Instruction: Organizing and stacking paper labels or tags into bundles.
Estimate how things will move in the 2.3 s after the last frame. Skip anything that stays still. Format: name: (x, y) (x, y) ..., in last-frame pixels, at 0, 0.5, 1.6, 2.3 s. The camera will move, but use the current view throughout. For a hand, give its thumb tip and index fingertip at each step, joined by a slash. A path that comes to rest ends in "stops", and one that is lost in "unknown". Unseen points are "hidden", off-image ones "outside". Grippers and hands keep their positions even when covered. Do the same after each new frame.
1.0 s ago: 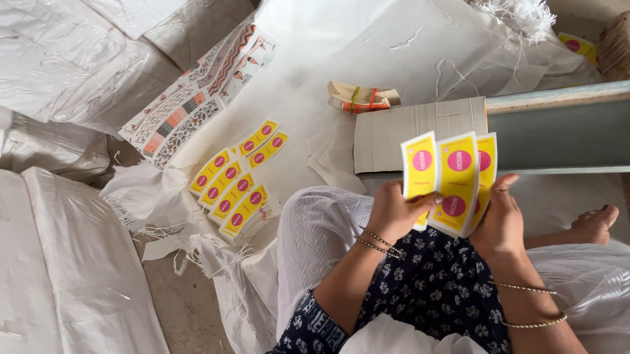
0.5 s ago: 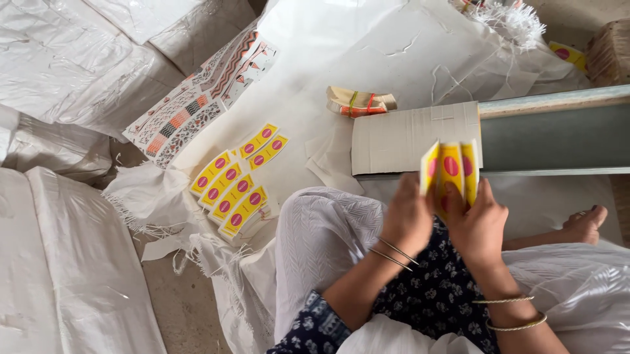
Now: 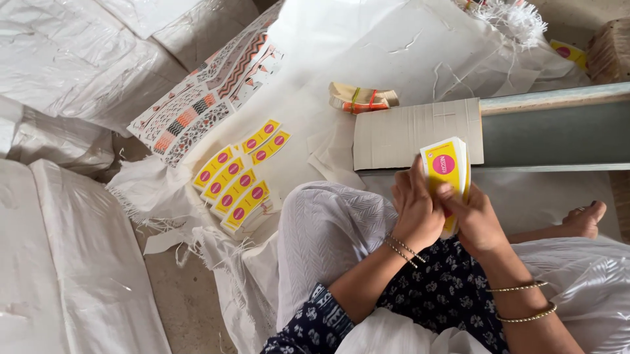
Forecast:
stack of yellow and pink paper labels: (446, 179) (317, 228) (301, 239) (332, 246)
left hand: (439, 190)/(419, 161) (320, 262)/(299, 222) (240, 277)/(251, 234) (302, 221)/(297, 206)
right hand: (459, 180)/(441, 178) (333, 238)/(324, 216) (311, 253)/(311, 223) (362, 217)/(336, 205)

